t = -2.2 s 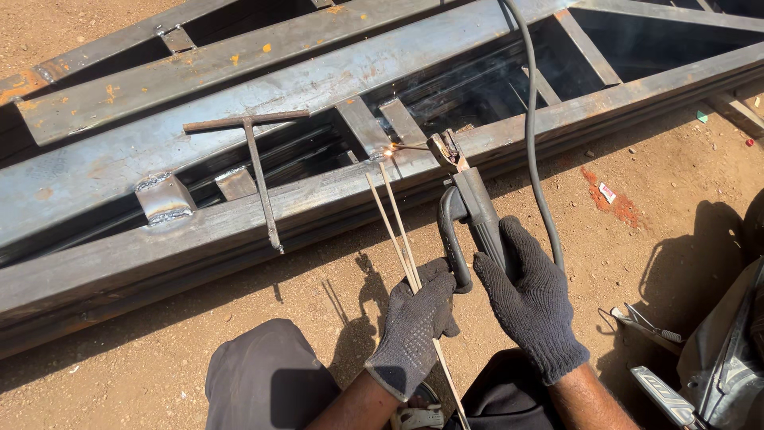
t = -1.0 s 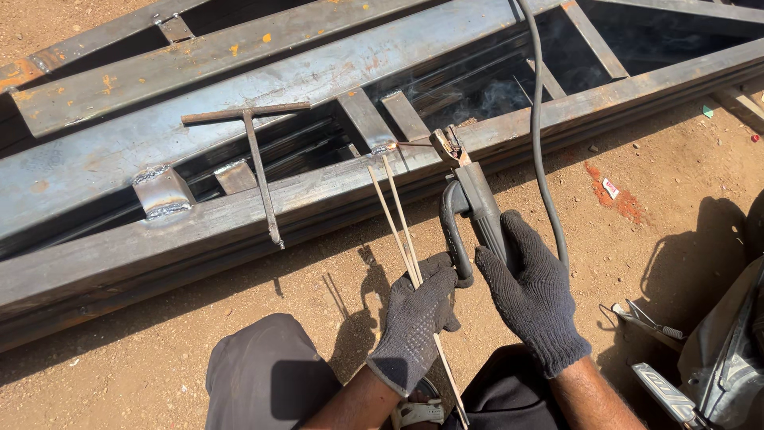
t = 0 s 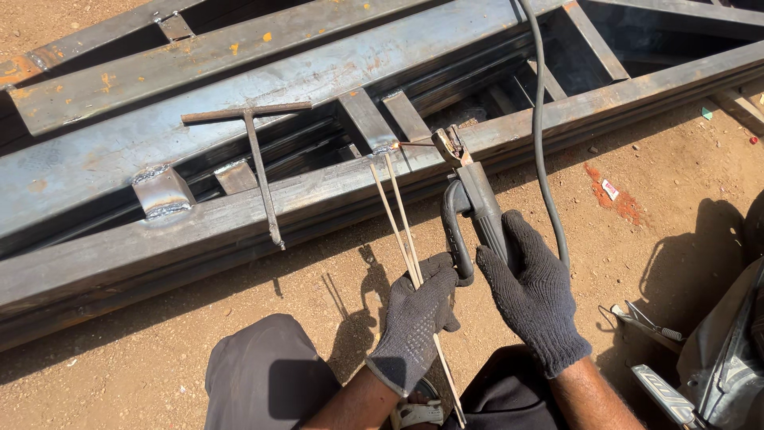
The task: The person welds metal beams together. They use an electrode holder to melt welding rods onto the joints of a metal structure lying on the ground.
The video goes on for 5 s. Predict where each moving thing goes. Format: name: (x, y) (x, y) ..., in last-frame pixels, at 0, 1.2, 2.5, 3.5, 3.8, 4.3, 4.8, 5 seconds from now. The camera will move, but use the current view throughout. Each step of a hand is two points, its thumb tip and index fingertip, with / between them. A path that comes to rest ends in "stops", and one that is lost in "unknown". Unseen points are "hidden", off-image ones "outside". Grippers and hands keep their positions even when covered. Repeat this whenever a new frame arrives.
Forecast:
welding electrode holder with cable: (477, 201) (478, 201) (479, 200) (482, 168) (494, 157) (496, 141) (621, 11) outside
bunch of thin welding rods: (418, 285) (417, 288) (420, 290) (400, 270) (370, 295) (364, 318) (344, 269) hidden
left hand: (451, 274)/(450, 262) (453, 277)/(456, 265) (467, 282)/(461, 270) (415, 253)/(432, 254) (378, 268)/(400, 274) (385, 296)/(393, 288) (470, 291)/(447, 264) unknown
right hand: (482, 255)/(512, 221) (482, 255)/(510, 220) (485, 252)/(516, 216) (481, 223)/(509, 195) (483, 200)/(515, 179) (496, 197)/(521, 186) (696, 92)/(676, 101) outside

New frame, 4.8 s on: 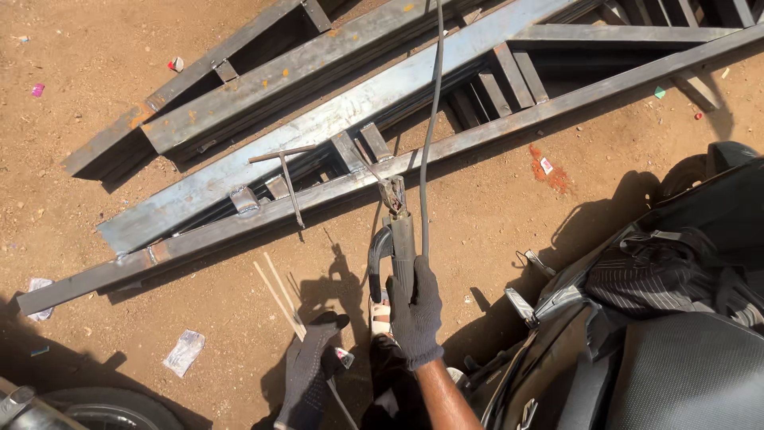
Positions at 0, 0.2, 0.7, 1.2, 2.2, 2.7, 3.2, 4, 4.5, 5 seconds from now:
welding electrode holder with cable: (400, 239) (425, 216) (569, 88) outside outside outside (150, 30) (202, 27) (208, 48) (205, 66)
bunch of thin welding rods: (306, 340) (306, 346) (330, 275) outside (608, 169) (452, 209) (365, 116) (300, 53) (303, 65) (296, 85)
left hand: (334, 346)/(336, 330) (342, 353)/(341, 328) (346, 252)/(356, 226) outside (577, 107)/(520, 98) (423, 188)/(405, 162) (347, 99)/(333, 95) (282, 32)/(282, 33) (287, 58)/(277, 60) (272, 72)/(269, 85)
right hand: (395, 294)/(417, 271) (419, 274)/(448, 244) (570, 155)/(592, 121) outside outside outside outside (240, 0)/(208, 0) (241, 30)/(207, 29) (243, 47)/(212, 44)

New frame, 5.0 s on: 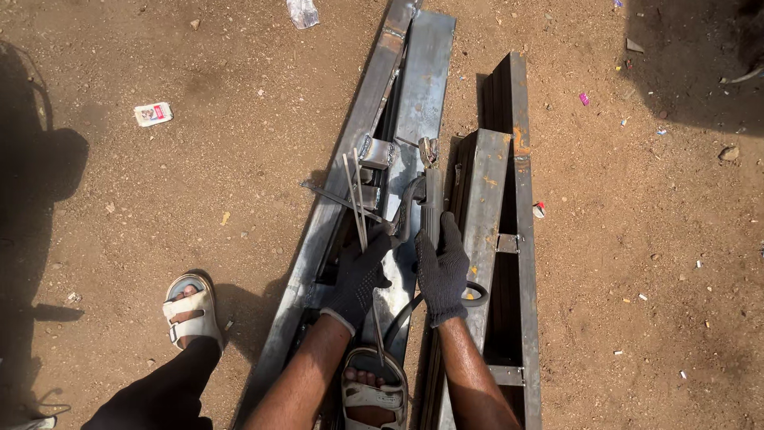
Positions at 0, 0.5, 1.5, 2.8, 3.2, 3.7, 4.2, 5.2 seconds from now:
left hand: (385, 240)/(387, 232) (401, 237)/(398, 222) (400, 240)/(397, 224) stops

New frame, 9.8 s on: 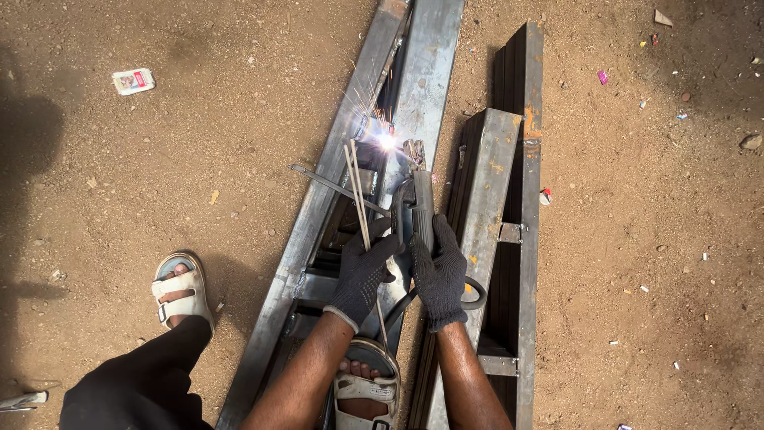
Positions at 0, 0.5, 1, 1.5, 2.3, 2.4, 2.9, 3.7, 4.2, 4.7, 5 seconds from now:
welding electrode holder with cable: (420, 195) (420, 196) (424, 196) (421, 197) (418, 199) (420, 198) (424, 201) (479, 209) (439, 201) (363, 123) (329, 148)
bunch of thin welding rods: (366, 245) (366, 246) (367, 248) (366, 247) (364, 250) (366, 250) (367, 251) (324, 204) (246, 171) (169, 168) (119, 166)
left hand: (395, 241)/(392, 225) (394, 241)/(390, 225) (394, 243)/(391, 225) (393, 242)/(392, 227) (389, 246)/(387, 229) (390, 245)/(388, 228) (390, 244)/(391, 231) (345, 191)/(350, 172) (258, 161)/(260, 149) unknown
right hand: (417, 240)/(439, 220) (416, 241)/(437, 220) (416, 239)/(439, 218) (416, 241)/(439, 220) (415, 242)/(435, 222) (417, 241)/(436, 222) (418, 245)/(442, 226) (469, 249)/(491, 233) (442, 246)/(461, 224) (359, 180)/(381, 147) (319, 192)/(356, 160)

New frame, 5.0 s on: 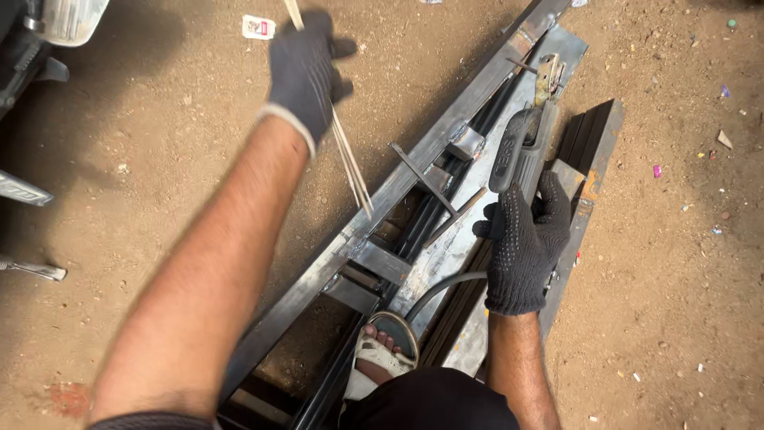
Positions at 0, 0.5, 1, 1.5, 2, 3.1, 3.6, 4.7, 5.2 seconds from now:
welding electrode holder with cable: (531, 149) (538, 131) (514, 232) (499, 294) (486, 319) (454, 319) stops
bunch of thin welding rods: (326, 102) (324, 174) (375, 182) (383, 263) (421, 365) (411, 373) (414, 378) stops
left hand: (347, 18)/(335, 17) (331, 142)/(337, 142) (388, 174)/(385, 185) (395, 267)/(396, 271) (441, 327)/(446, 345) (435, 333)/(455, 356) (437, 336)/(451, 347) (436, 341)/(446, 347) (436, 340)/(457, 357)
right hand: (514, 184)/(542, 169) (532, 179)/(570, 160) (470, 339)/(495, 342) (481, 327)/(505, 300) (469, 363)/(498, 346) (437, 356)/(463, 345) stops

